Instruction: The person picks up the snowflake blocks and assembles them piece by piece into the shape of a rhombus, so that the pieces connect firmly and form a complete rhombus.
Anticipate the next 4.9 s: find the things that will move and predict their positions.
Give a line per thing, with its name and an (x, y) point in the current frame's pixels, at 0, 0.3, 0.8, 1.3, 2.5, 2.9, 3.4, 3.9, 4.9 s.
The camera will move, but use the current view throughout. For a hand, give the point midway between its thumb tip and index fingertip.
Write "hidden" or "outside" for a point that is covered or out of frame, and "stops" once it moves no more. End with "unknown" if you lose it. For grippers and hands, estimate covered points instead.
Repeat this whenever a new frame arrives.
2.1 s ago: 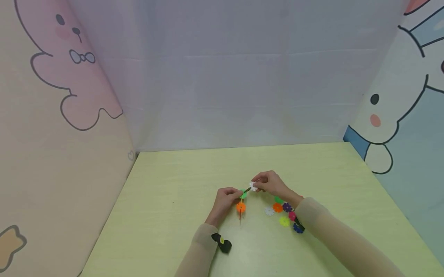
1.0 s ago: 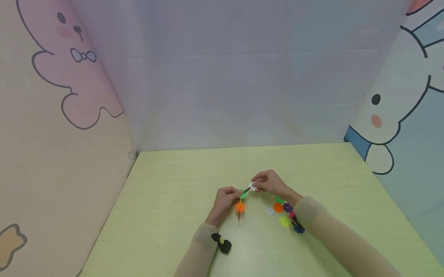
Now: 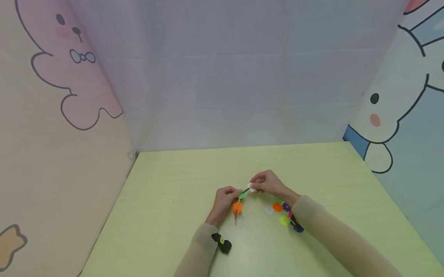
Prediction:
light green snowflake block: (279, 201) (279, 201) (279, 201) (279, 201) (279, 198) (279, 196) (276, 192) (264, 187) (250, 187)
right hand: (249, 185) (249, 185) (248, 184) (243, 184) (275, 198) (275, 198) (275, 192) (263, 186) (250, 186)

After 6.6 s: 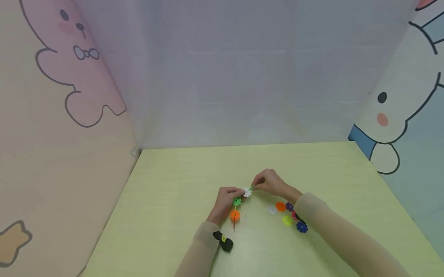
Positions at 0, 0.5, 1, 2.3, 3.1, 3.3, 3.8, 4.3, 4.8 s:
pink snowflake block: (304, 201) (304, 201) (304, 201) (304, 201) (304, 201) (304, 201) (305, 198) (304, 193) (280, 181)
right hand: (251, 189) (250, 189) (249, 189) (250, 186) (283, 190) (290, 193) (302, 197) (302, 192) (280, 180)

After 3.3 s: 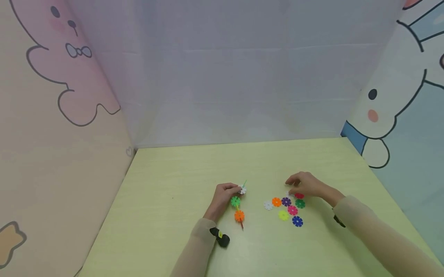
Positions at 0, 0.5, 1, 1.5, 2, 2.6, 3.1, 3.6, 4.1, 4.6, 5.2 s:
pink snowflake block: (299, 195) (299, 193) (299, 189) (276, 178) (264, 177) (251, 176) (249, 176) (249, 177) (249, 177) stops
right hand: (285, 189) (297, 193) (297, 188) (275, 177) (264, 175) (251, 174) (249, 174) (248, 175) (247, 176) stops

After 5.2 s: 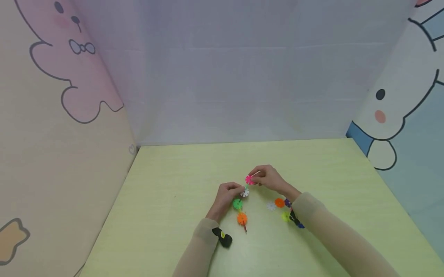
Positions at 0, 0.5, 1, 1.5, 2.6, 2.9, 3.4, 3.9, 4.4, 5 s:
white snowflake block: (293, 195) (293, 195) (293, 195) (293, 195) (293, 194) (293, 192) (287, 186) (267, 188) (254, 189) (251, 188)
right hand: (249, 178) (245, 180) (247, 178) (271, 178) (291, 194) (292, 192) (286, 186) (266, 188) (254, 190) (250, 189)

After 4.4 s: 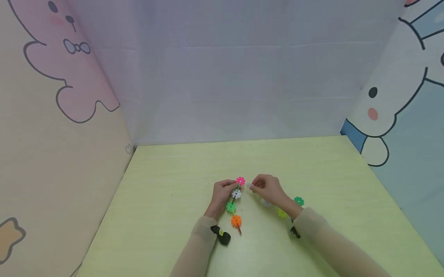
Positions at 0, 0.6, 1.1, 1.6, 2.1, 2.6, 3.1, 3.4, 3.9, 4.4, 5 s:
right hand: (250, 187) (246, 187) (245, 189) (244, 190) (244, 191) (243, 189) (242, 190) (249, 189) (279, 183) (291, 194) (295, 200)

